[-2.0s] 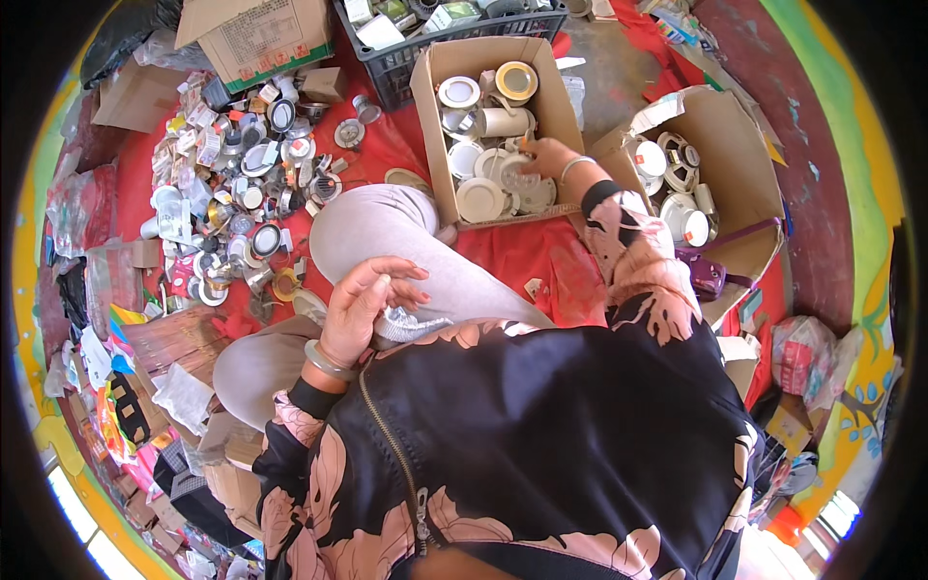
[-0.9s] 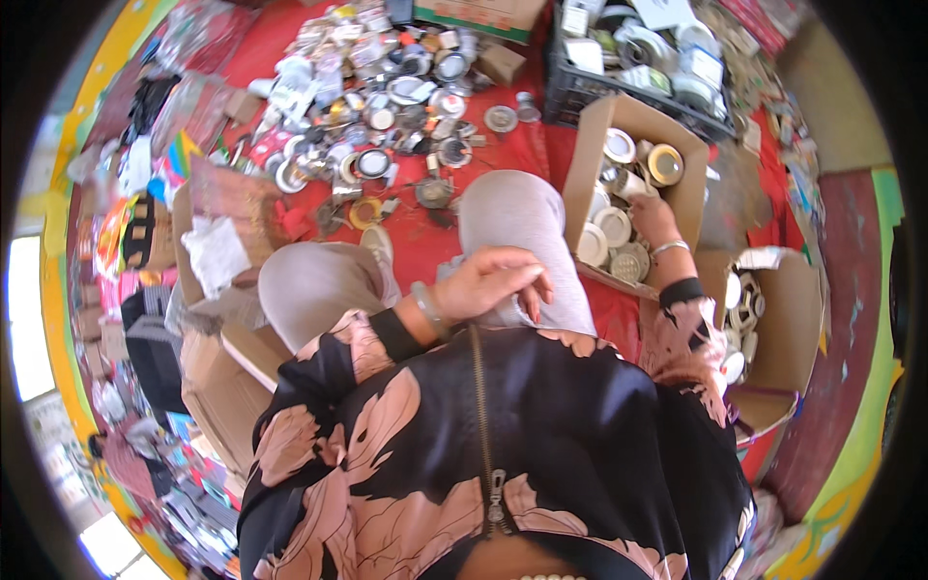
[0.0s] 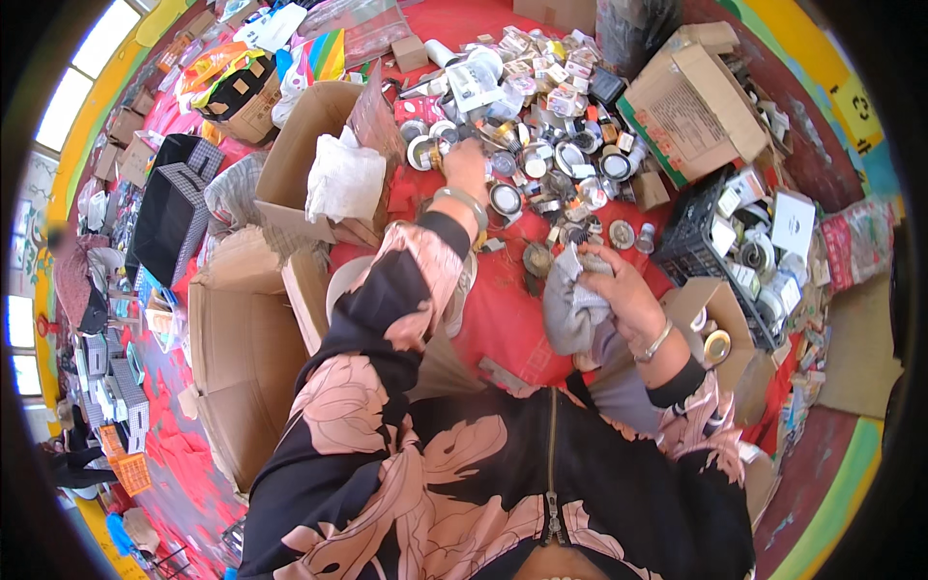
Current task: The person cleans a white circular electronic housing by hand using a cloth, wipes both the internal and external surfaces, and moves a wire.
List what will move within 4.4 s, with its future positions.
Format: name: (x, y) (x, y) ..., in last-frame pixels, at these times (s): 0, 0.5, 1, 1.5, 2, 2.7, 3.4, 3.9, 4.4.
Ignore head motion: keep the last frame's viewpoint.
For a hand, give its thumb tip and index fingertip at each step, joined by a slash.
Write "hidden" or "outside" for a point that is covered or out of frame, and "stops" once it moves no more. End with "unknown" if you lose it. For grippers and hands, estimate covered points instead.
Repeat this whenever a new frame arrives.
white round downlight housing: hidden hidden hidden (454, 179) (511, 188) (654, 170) (627, 160) (617, 186) (627, 212)
gray cleaning cloth: (576, 300) (594, 321) (599, 318) (589, 313) (623, 243) (683, 187) (699, 202) (649, 177) (658, 173)
left hand: (465, 136)/(483, 139) (415, 174)/(419, 179) (431, 172)/(434, 178) (452, 187)/(454, 191) (503, 199)/(465, 182) (637, 171)/(581, 109) (595, 145)/(618, 134) (593, 145)/(618, 147) (617, 193)/(630, 167)
right hand: (580, 278)/(574, 254) (602, 291)/(600, 271) (602, 277)/(600, 271) (600, 282)/(597, 263) (659, 225)/(654, 216) (680, 190)/(696, 168) (729, 178)/(736, 173) (654, 173)/(659, 153) (672, 181)/(680, 159)

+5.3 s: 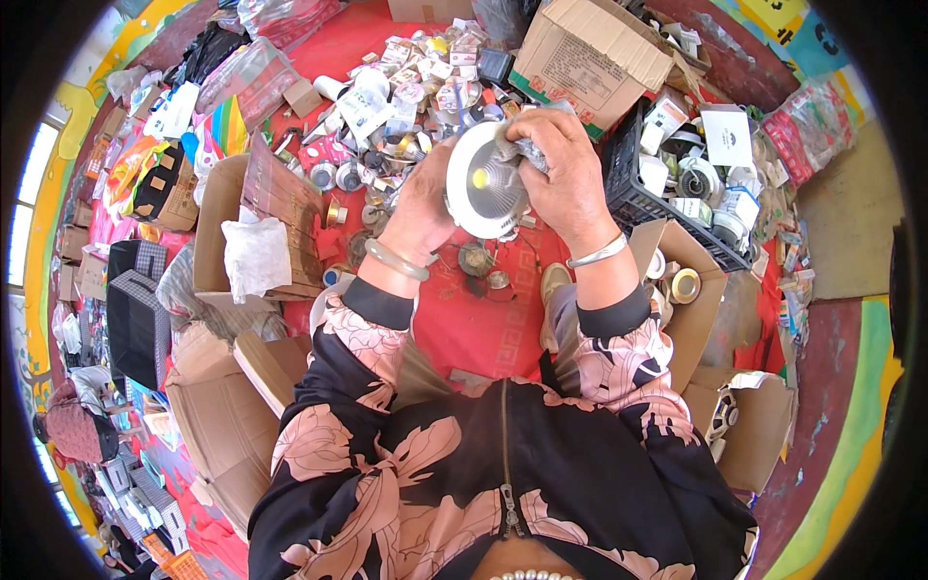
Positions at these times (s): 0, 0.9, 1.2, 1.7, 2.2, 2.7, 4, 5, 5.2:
white round downlight housing: (489, 180) (427, 141) (442, 145) (439, 162) (442, 150) (444, 149) (491, 145) (486, 145) (474, 135)
gray cleaning cloth: (531, 139) (521, 229) (518, 121) (460, 193) (475, 184) (465, 194) (518, 200) (508, 204) (497, 198)
left hand: (478, 187)/(468, 145) (394, 133)/(418, 120) (415, 138)/(443, 128) (429, 151)/(461, 151) (418, 136)/(452, 131) (423, 147)/(459, 151) (497, 182)/(482, 137) (480, 185)/(490, 149) (472, 172)/(462, 129)
right hand: (525, 164)/(513, 139) (527, 218)/(511, 206) (528, 128)/(548, 85) (484, 172)/(479, 134) (509, 180)/(496, 138) (493, 186)/(487, 144) (532, 162)/(527, 154) (521, 168)/(519, 144) (508, 183)/(501, 161)

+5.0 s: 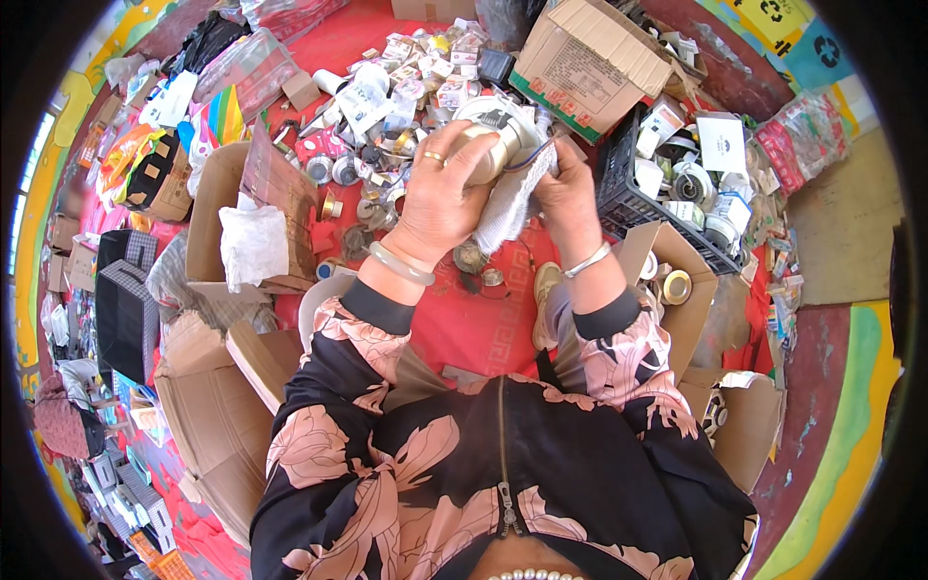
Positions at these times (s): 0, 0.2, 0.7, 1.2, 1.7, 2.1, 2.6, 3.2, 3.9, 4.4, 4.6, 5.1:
white round downlight housing: (496, 139) (484, 129) (498, 131) (485, 130) (486, 163) (503, 196) (487, 200) (510, 254) (492, 202) (509, 251) (498, 229) (481, 172)
gray cleaning cloth: (512, 199) (500, 193) (536, 197) (533, 198) (575, 140) (540, 199) (536, 214) (522, 229) (552, 211) (513, 213) (525, 218) (584, 178)
left hand: (486, 178)/(500, 143) (479, 165)/(473, 122) (482, 176)/(503, 140) (493, 162)/(473, 117) (491, 197)/(463, 145) (500, 224)/(489, 172) (486, 235)/(490, 178) (505, 259)/(500, 204) (490, 240)/(487, 169) (503, 263)/(500, 185) (500, 255)/(503, 177) (468, 196)/(454, 129)
right hand: (526, 163)/(524, 141) (512, 179)/(505, 156) (538, 164)/(531, 154) (531, 167)/(520, 152) (585, 143)/(582, 112) (522, 171)/(519, 157) (529, 193)/(520, 169) (502, 211)/(508, 179) (537, 192)/(530, 177) (496, 206)/(512, 172) (518, 200)/(525, 169) (600, 159)/(599, 140)

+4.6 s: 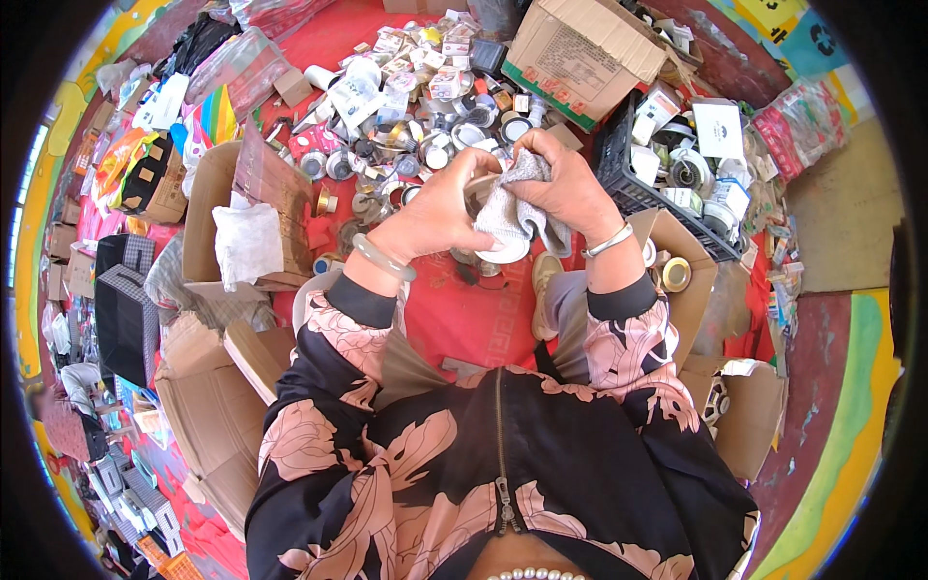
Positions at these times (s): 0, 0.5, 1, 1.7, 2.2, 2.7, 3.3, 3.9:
white round downlight housing: (493, 217) (474, 160) (466, 138) (479, 142) (484, 149) (453, 155) (458, 162) (473, 173)
gray cleaning cloth: (521, 206) (579, 164) (546, 169) (538, 178) (544, 177) (584, 170) (585, 140) (507, 134)
left hand: (495, 244)/(497, 165) (461, 184)/(445, 118) (431, 150)/(440, 114) (462, 162)/(458, 120) (472, 172)/(464, 122) (397, 200)/(410, 111) (472, 196)/(436, 139) (493, 196)/(469, 153)
right hand: (512, 188)/(519, 156) (595, 144)/(593, 125) (543, 132)/(555, 116) (525, 151)/(537, 138) (535, 151)/(550, 136) (595, 150)/(596, 134) (631, 118)/(632, 116) (500, 173)/(492, 166)

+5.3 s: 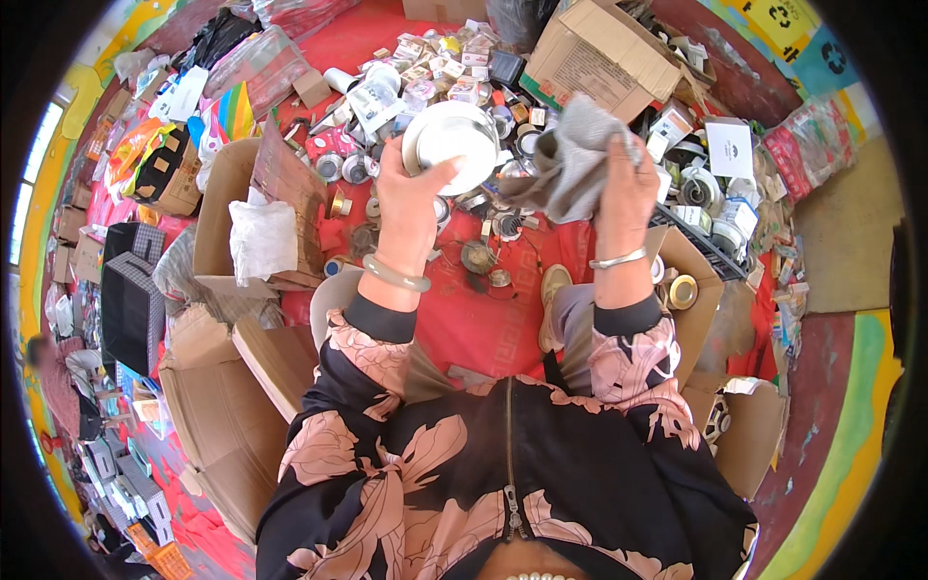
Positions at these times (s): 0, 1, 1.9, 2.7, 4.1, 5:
white round downlight housing: (451, 148) (473, 193) (461, 168) (489, 169) (483, 160) (509, 211)
gray cleaning cloth: (571, 162) (501, 200) (616, 156) (507, 202) (536, 226) (571, 237)
left hand: (459, 160)/(433, 132) (447, 159)/(495, 149) (410, 156)/(449, 141) (439, 144)/(493, 139) (459, 170)/(472, 130) (511, 234)/(522, 185)
right hand: (608, 141)/(604, 131) (499, 194)/(501, 159) (652, 143)/(639, 135) (519, 183)/(511, 145) (544, 179)/(534, 162) (555, 188)/(541, 175)

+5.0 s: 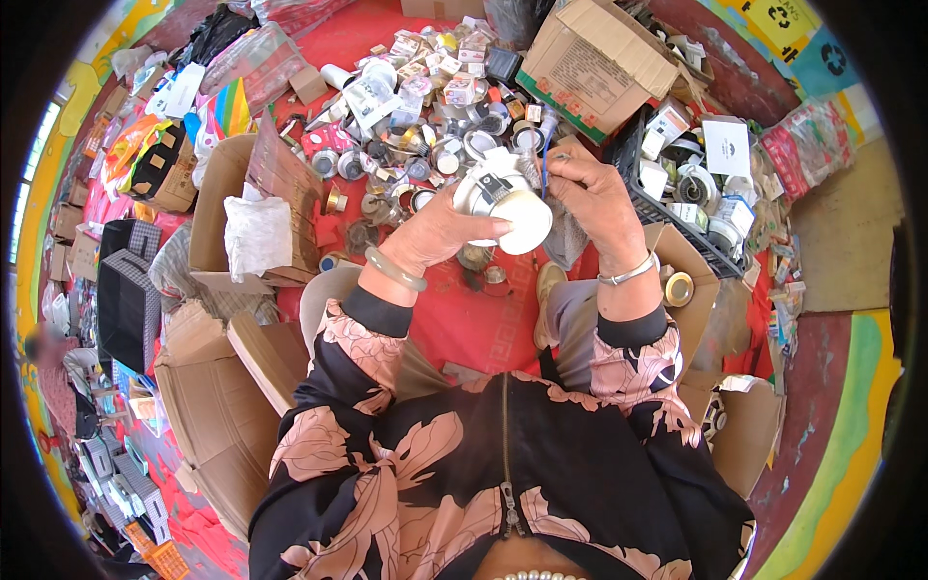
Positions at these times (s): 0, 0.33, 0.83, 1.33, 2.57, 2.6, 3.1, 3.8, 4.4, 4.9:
white round downlight housing: (503, 206) (499, 203) (469, 172) (466, 166) (440, 146) (440, 147) (435, 144) (442, 142) (462, 153) (490, 191)
gray cleaning cloth: (566, 232) (561, 228) (537, 235) (527, 226) (482, 203) (481, 203) (483, 200) (479, 203) (552, 197) (551, 258)
left hand: (506, 228)/(516, 180) (486, 213)/(504, 171) (442, 152)/(471, 142) (441, 143)/(470, 139) (415, 134)/(437, 119) (415, 135)/(438, 119) (413, 135)/(436, 118) (407, 135)/(435, 114) (435, 175)/(450, 126) (489, 229)/(490, 166)
right hand: (550, 182)/(536, 170) (548, 180)/(527, 166) (535, 194)/(515, 177) (527, 191)/(511, 179) (497, 190)/(487, 165) (496, 192)/(486, 166) (493, 187)/(480, 168) (485, 191)/(484, 155) (573, 151)/(568, 142) (529, 198)/(524, 201)

